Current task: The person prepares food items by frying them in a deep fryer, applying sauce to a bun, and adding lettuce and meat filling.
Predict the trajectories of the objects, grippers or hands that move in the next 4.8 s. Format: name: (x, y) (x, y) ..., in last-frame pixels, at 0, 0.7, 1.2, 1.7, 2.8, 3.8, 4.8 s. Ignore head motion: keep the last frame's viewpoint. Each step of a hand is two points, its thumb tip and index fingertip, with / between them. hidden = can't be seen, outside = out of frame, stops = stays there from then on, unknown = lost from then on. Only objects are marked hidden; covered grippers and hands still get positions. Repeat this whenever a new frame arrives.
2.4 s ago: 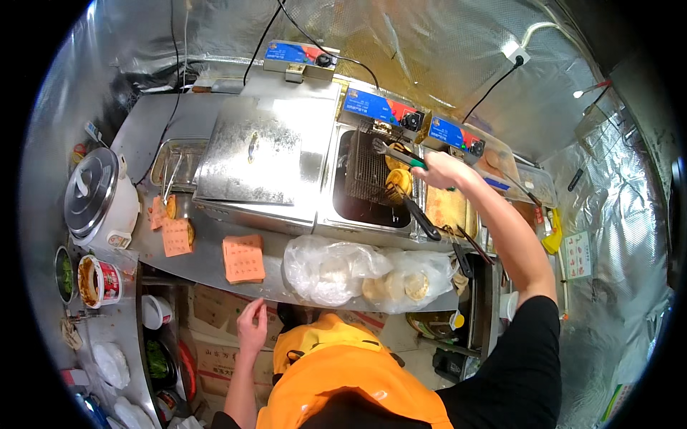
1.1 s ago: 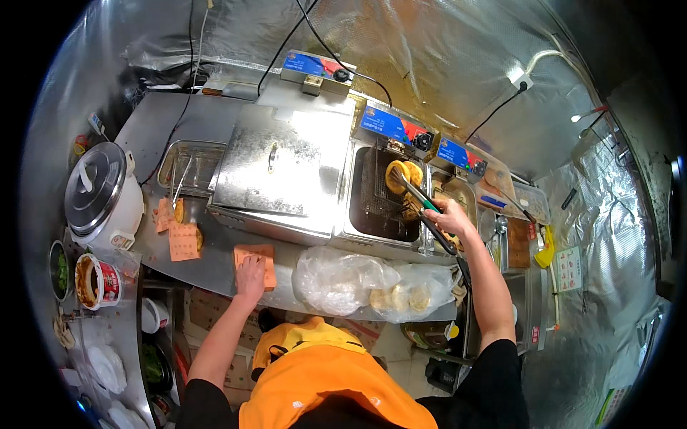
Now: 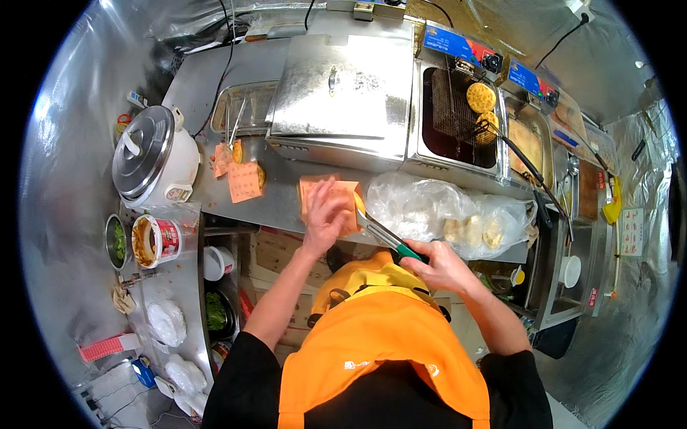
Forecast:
metal tongs with green handles: (389, 237) (392, 219) (387, 222) (383, 228) (507, 89) (397, 215) (379, 232)
round golden fried bun: (359, 204) (334, 187) (342, 191) (345, 230) (265, 188) (267, 197) (267, 197)
round golden fried bun: (481, 98) (481, 98) (481, 98) (481, 98) (481, 98) (374, 189) (353, 201)
orange printed paper sleeve: (339, 207) (336, 193) (344, 196) (341, 222) (265, 195) (258, 198) (258, 198)
orange printed paper sleeve: hidden hidden hidden (323, 191) (323, 191) (329, 200) (335, 208)
left hand: (351, 219)/(340, 194) (356, 203)/(324, 154) (354, 209)/(334, 155) (332, 231)/(345, 197) (268, 218)/(260, 181) (324, 205)/(323, 203) (359, 231)/(340, 172)
right hand: (406, 263)/(402, 247) (408, 262)/(419, 261) (406, 264)/(421, 269) (399, 258)/(409, 257) (521, 121)/(536, 126) (416, 250)/(411, 239) (395, 258)/(392, 246)

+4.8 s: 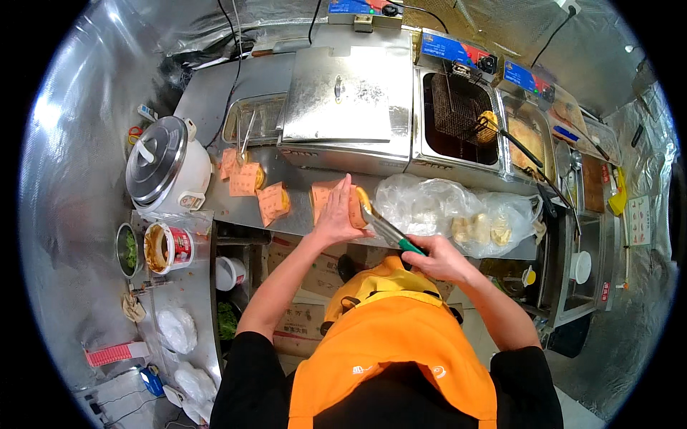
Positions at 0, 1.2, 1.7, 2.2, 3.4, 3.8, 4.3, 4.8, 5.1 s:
metal tongs with green handles: (389, 231) (401, 222) (395, 229) (367, 247) (507, 127) (400, 218) (387, 229) (390, 223) (383, 220)
round golden fried bun: (363, 202) (348, 191) (362, 224) (341, 220) (297, 207) stops
round golden fried bun: (486, 127) (486, 127) (486, 127) (486, 127) (462, 94) (375, 197) (365, 199) (361, 187) (358, 184)
orange printed paper sleeve: (346, 206) (348, 197) (360, 224) (334, 226) (287, 210) stops
orange printed paper sleeve: hidden hidden (335, 195) (335, 195) (335, 195) (352, 211) (355, 201) (359, 192) (356, 190)
left hand: (370, 233)/(349, 176) (367, 215)/(343, 166) (361, 238)/(365, 199) (341, 243)/(326, 193) (336, 208)/(337, 204) (339, 210)/(340, 206) (366, 222)/(357, 174) (364, 208)/(355, 167) (369, 208)/(348, 161)
right hand: (406, 255)/(402, 244) (417, 258)/(434, 270) (408, 257)/(424, 264) (382, 267)/(402, 268) (538, 170)/(529, 163) (425, 244)/(424, 250) (410, 255)/(413, 252) (406, 252)/(413, 241) (399, 249)/(405, 237)

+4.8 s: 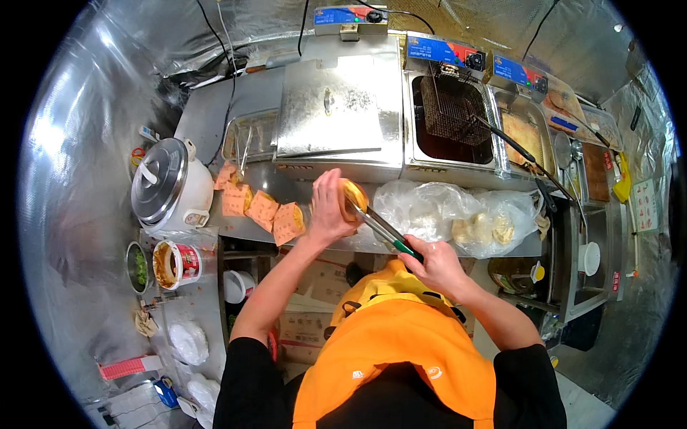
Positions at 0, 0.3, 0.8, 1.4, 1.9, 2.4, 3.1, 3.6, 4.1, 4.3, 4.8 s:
metal tongs with green handles: (384, 231) (378, 228) (386, 217) (386, 240) (363, 248) (344, 251) (321, 209) (594, 136) (576, 188) (568, 187) (568, 188)
round golden fried bun: (353, 197) (350, 194) (333, 194) (352, 219) (331, 224) (319, 233) (267, 218) stops
orange printed paper sleeve: (347, 204) (344, 201) (327, 199) (349, 221) (326, 229) (312, 237) (258, 221) stops
dark wire fryer basket with black handle: (451, 108) (451, 108) (451, 108) (451, 108) (451, 108) (451, 108) (451, 108) (451, 108) (480, 108) (459, 97) (455, 96)
left hand: (360, 217)/(347, 178) (365, 217)/(339, 172) (352, 208)/(322, 169) (361, 233)/(348, 192) (340, 244)/(325, 198) (331, 257)/(301, 205) (281, 234)/(252, 200) (388, 196)/(395, 184) (479, 62)/(490, 78) (457, 39)/(463, 54) (462, 34)/(458, 53)
right hand: (401, 258)/(408, 247) (395, 255)/(400, 243) (406, 260)/(417, 258) (398, 262)/(416, 269) (381, 271)/(400, 269) (367, 270)/(385, 265) (354, 242)/(366, 196) (580, 196)/(594, 190) (569, 200)/(578, 203) (563, 200)/(572, 201) (557, 203)/(564, 199)

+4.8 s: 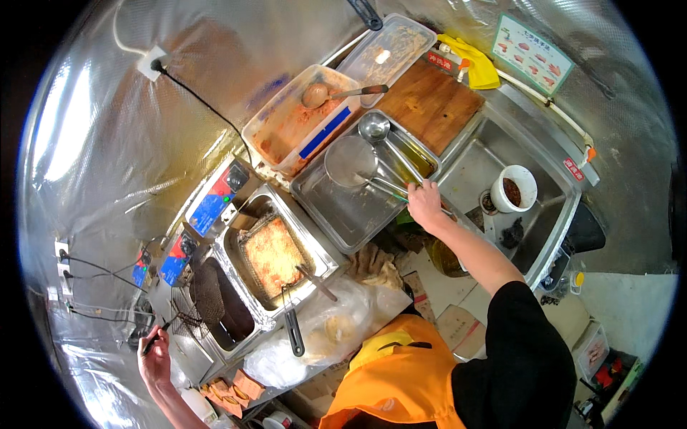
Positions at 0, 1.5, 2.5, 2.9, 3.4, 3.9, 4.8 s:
dark wire fryer basket with black handle: (201, 300) (334, 202) stops
wire fryer basket of battered food: (273, 256) (273, 256) (273, 256) (269, 265) (269, 266) (265, 270) (260, 277)
pair of long brown chopsticks: (317, 283) (317, 283) (282, 257) (280, 277) (285, 268) (285, 250) (269, 256)
round mesh skimmer: (351, 162) (360, 149) stops
left hand: (141, 335)/(156, 328) (372, 327)/(368, 302) (330, 334)/(318, 325) (324, 318)/(315, 315) (322, 315)/(316, 315) (319, 315)/(313, 315) (331, 343)/(318, 331)
right hand: (411, 200)/(414, 187) (387, 288)/(385, 274) (281, 250)/(282, 247) (286, 265)/(286, 263) (287, 254)/(291, 253) (287, 245)/(289, 242) (271, 246)/(269, 243)

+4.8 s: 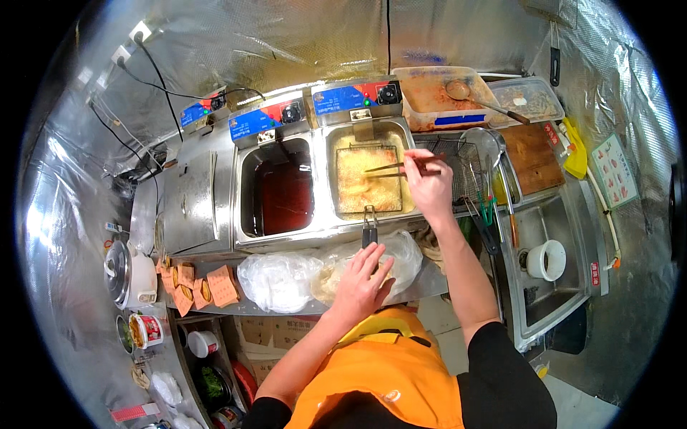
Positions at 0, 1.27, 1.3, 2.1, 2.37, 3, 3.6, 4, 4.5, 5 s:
pair of long brown chopsticks: (405, 164) (393, 172) (392, 171) (401, 167) (395, 171) (426, 193) (386, 194) (399, 185) (391, 170) (384, 178)
left hand: (391, 279)/(392, 260) (381, 256)/(377, 245) stops
right hand: (404, 160)/(402, 157) (386, 167)/(388, 169) (386, 168)/(388, 171) (396, 165)/(395, 163) (393, 168)/(392, 167) (427, 182)/(423, 178) (399, 182)/(396, 179) (401, 171)/(397, 164) (391, 162)/(386, 160) (386, 175)/(382, 173)

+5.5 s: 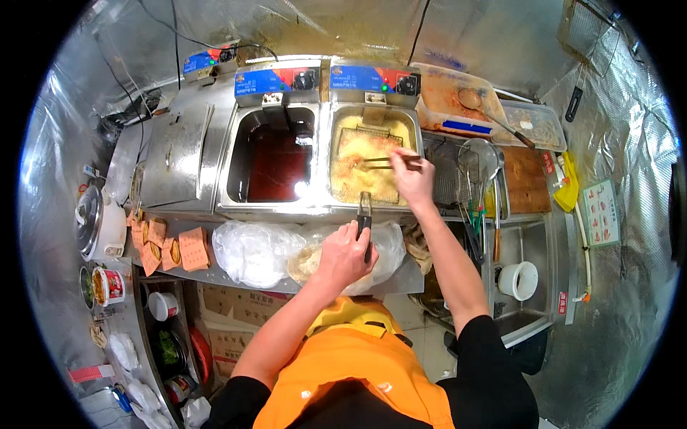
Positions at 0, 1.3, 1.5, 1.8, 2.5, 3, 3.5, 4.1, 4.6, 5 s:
pair of long brown chopsticks: (392, 162) (411, 154) (415, 179) (412, 157) (400, 159) (388, 163) (407, 162) (396, 158) (415, 175) (393, 179)
right hand: (395, 158)/(393, 154) (415, 146)/(412, 145) (422, 159)/(418, 157) (417, 150)/(412, 146) (392, 158)/(386, 155) (385, 158)/(382, 153) (407, 149)/(403, 152) (405, 144)/(403, 152) (432, 165)/(428, 164) (426, 165)/(421, 166)

